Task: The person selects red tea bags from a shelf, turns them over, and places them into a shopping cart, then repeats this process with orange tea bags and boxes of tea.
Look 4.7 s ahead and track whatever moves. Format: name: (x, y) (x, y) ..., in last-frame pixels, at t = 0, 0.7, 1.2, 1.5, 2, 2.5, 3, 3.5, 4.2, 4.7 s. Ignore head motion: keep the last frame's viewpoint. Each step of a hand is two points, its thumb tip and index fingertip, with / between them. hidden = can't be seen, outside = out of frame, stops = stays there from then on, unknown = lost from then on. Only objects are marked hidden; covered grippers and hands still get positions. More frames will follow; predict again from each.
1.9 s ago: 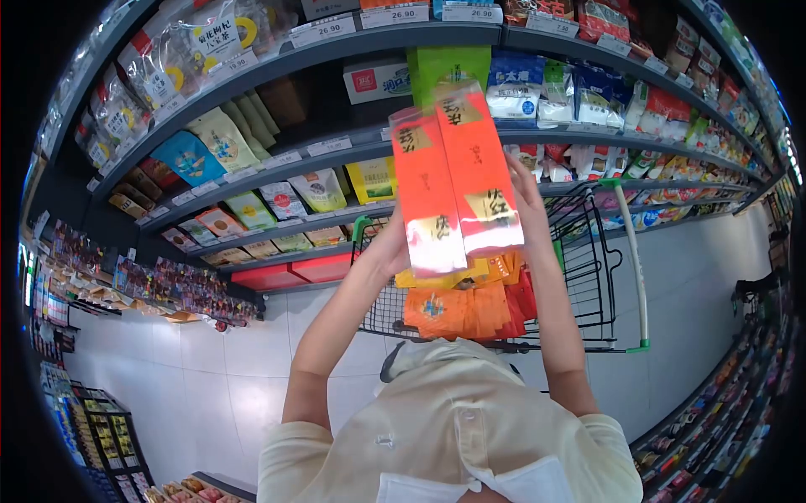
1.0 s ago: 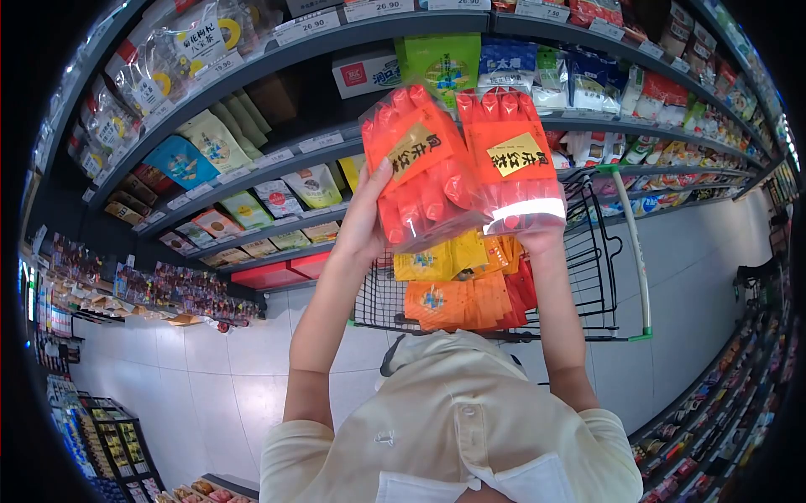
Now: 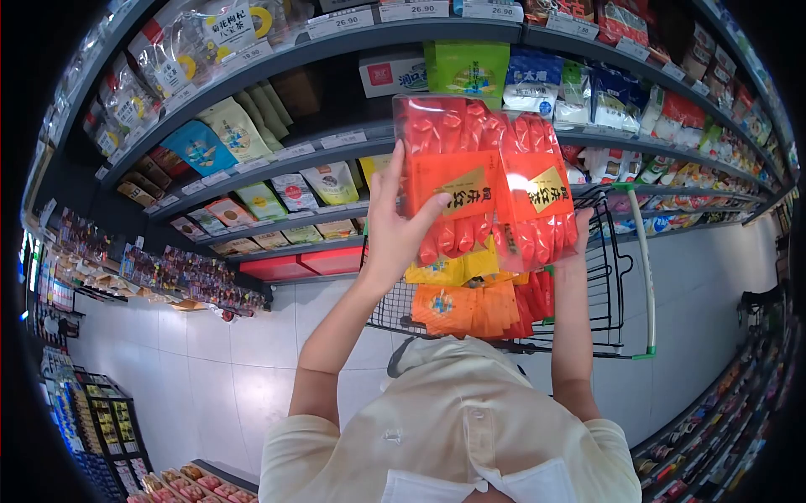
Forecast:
clear box of red tea sachets: (447, 180) (446, 179) (440, 160) (439, 181) (463, 196) (453, 212) (437, 218) (446, 266) (453, 285) (456, 283)
clear box of red tea sachets: (535, 191) (531, 186) (517, 156) (527, 182) (513, 203) (500, 207) (494, 202) (498, 228) (491, 236) (491, 238)
left hand: (445, 201)/(399, 144) (452, 204)/(396, 155) (471, 205)/(406, 164) (456, 203)/(406, 168) (461, 208)/(444, 173) (431, 213)/(430, 187) (427, 221)/(446, 214) (410, 244)/(443, 227) (421, 239)/(449, 229) unknown
right hand: (580, 208)/(547, 190) (546, 212)/(553, 177) (500, 213)/(560, 173) (567, 199)/(551, 173) (539, 194)/(517, 181) (522, 195)/(513, 193) (516, 245)/(515, 179) (553, 261)/(506, 197) (546, 262)/(497, 200) (544, 265)/(496, 202)

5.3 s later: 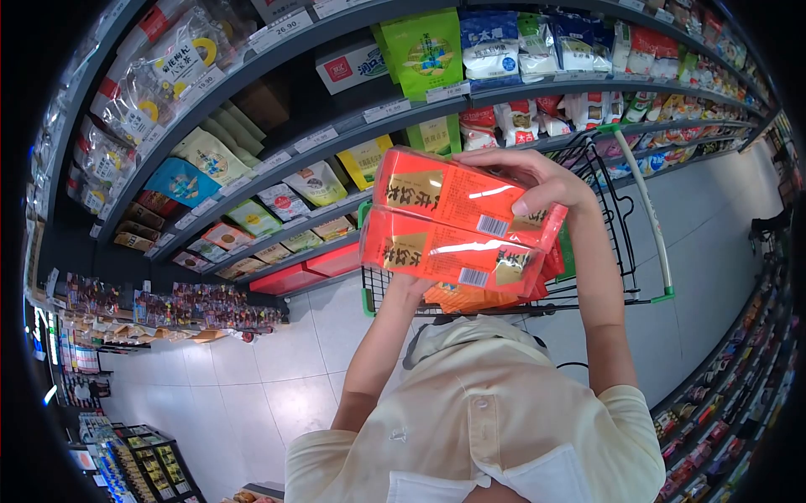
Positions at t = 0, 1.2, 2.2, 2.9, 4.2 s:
clear box of red tea sachets: (450, 254) (389, 262) (405, 260) (406, 253) (438, 272)
clear box of red tea sachets: hidden (419, 252) (424, 275) hidden (432, 241)
left hand: (416, 228)/(441, 212) (381, 276)/(393, 274) (408, 283)/(406, 281) (408, 289)/(410, 283) outside

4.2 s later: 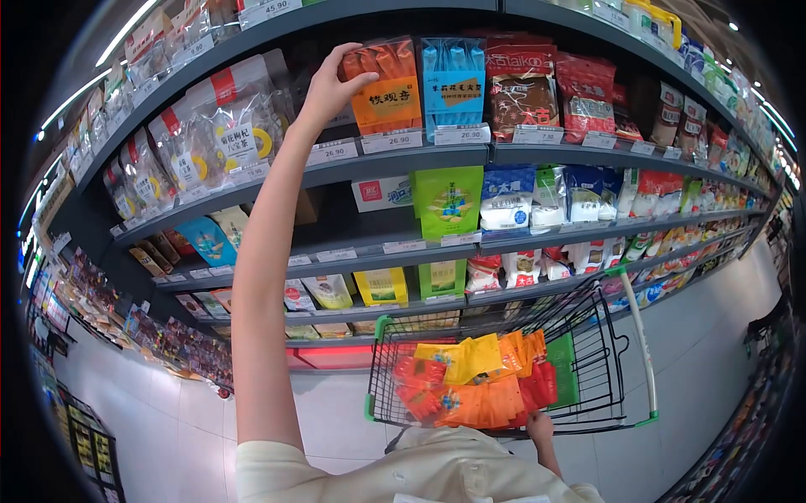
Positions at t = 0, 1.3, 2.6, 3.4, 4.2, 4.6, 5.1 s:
clear box of orange tea sachets: (383, 88) (506, 237) (521, 266) (509, 288) (509, 293) stops
clear box of orange tea sachets: hidden (383, 89) (363, 114) (425, 278) (426, 285) (431, 288) (434, 285)
left hand: (374, 76)/(360, 50) (381, 82)/(354, 65) (357, 136)/(334, 112) (388, 259)/(411, 254) (383, 262)/(410, 257) (393, 262)/(420, 261) (396, 261)/(421, 261)
right hand: (531, 417)/(531, 417) (513, 279)/(516, 252) (525, 307)/(532, 270) (529, 314)/(526, 285) (528, 317)/(526, 292) stops

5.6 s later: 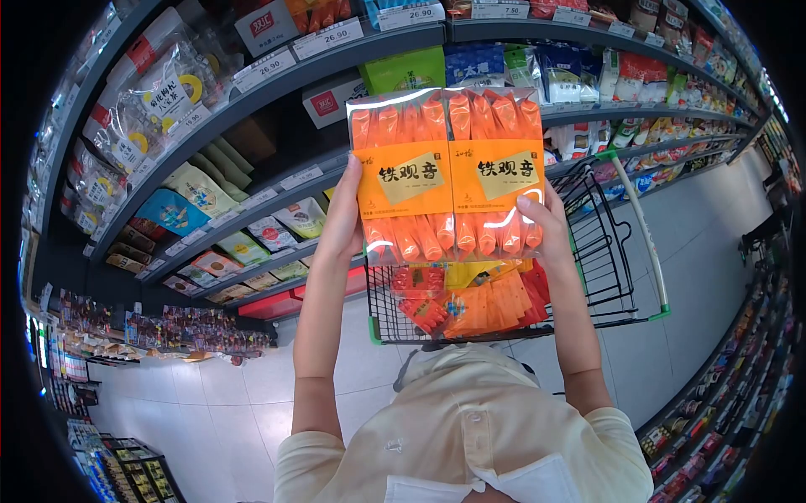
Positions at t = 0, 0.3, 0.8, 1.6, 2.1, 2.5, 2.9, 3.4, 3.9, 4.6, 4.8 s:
clear box of orange tea sachets: (496, 174) (499, 174) (485, 194) (503, 192) (508, 206) (515, 191) (518, 197) (506, 207) (512, 213) stops
clear box of orange tea sachets: (402, 177) (405, 180) (420, 198) (447, 204) (456, 212) (406, 189) (433, 200) (441, 203) (462, 207) (459, 214) (457, 215)
left hand: (352, 158)/(383, 154) (357, 163)/(381, 162) (407, 181)/(408, 180) (426, 215)/(417, 180) (449, 218)/(430, 186) (395, 201)/(383, 176) (431, 211)/(389, 170) (456, 222)/(418, 177) (501, 273)/(440, 203) (499, 279)/(434, 217) (498, 279)/(433, 220)
right hand: (523, 198)/(516, 174) (527, 199)/(517, 176) (522, 203)/(496, 195) (518, 198)/(513, 174) (512, 217)/(504, 186) (549, 208)/(531, 178) (559, 208)/(525, 194) (542, 209)/(510, 197) (531, 210)/(501, 208) (523, 210)/(494, 205) (519, 210)/(491, 204)

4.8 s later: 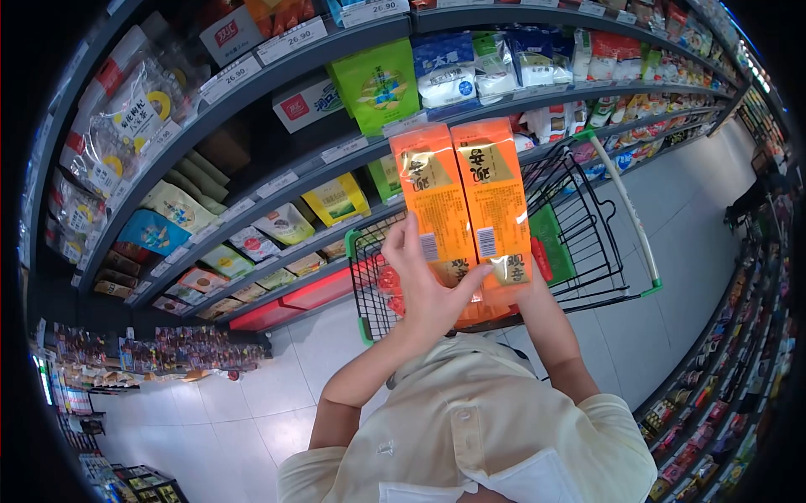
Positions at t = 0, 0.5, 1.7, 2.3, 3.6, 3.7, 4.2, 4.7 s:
clear box of red tea sachets: (395, 304) (395, 304) (395, 304) (395, 304) (395, 304) (395, 304) (395, 304) (384, 246)
clear box of red tea sachets: (389, 279) (389, 279) (389, 279) (389, 279) (397, 251) (398, 251) (405, 273) (403, 278)
clear box of orange tea sachets: (495, 205) (480, 195) (468, 195) (453, 200) (472, 292) (475, 296) (472, 304) (480, 284)
clear box of orange tea sachets: (435, 207) (434, 231) (426, 228) (407, 227) (445, 303) (446, 307) (443, 313) (454, 291)
left hand: (483, 269)/(410, 215) (481, 281)/(416, 230) (467, 274)/(408, 227) (439, 262)/(391, 218) (415, 269)/(403, 258) (412, 276)/(403, 265) (418, 307)/(419, 290) (411, 318)/(418, 303)
right hand: (499, 196)/(470, 193) (499, 180)/(475, 176) (483, 187)/(473, 177) (478, 181)/(457, 183) (490, 298)/(478, 301) (495, 297)/(482, 302) (492, 305)/(478, 309) (496, 287)/(484, 291)

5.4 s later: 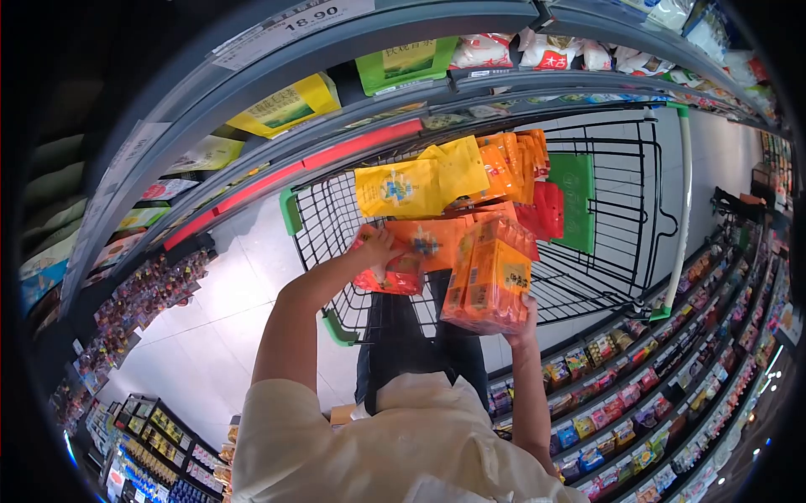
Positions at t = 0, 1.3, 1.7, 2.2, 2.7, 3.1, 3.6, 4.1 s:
clear box of red tea sachets: (388, 278) (380, 295) (380, 295) (380, 295) (383, 297) (384, 285) (388, 290) (393, 283)
clear box of orange tea sachets: (500, 277) (390, 234) (369, 226) (375, 229) (377, 232) (370, 221) stops
clear box of orange tea sachets: (462, 275) (379, 254) (366, 245) (378, 205) (379, 208) (375, 205) stops
left hand: (379, 282)/(402, 249) (383, 295)/(395, 260) (393, 289)/(393, 264) (364, 258)/(359, 247) (363, 255)/(354, 245) (366, 246)/(356, 229) (368, 224)/(349, 188) (377, 255)/(352, 244)
right hand: (524, 294)/(504, 283) (396, 234)/(382, 200) (363, 221)/(351, 196) (404, 246)/(411, 221) (409, 266)/(404, 265) (410, 257)/(404, 240) (419, 267)/(417, 269) (416, 262)/(411, 264)

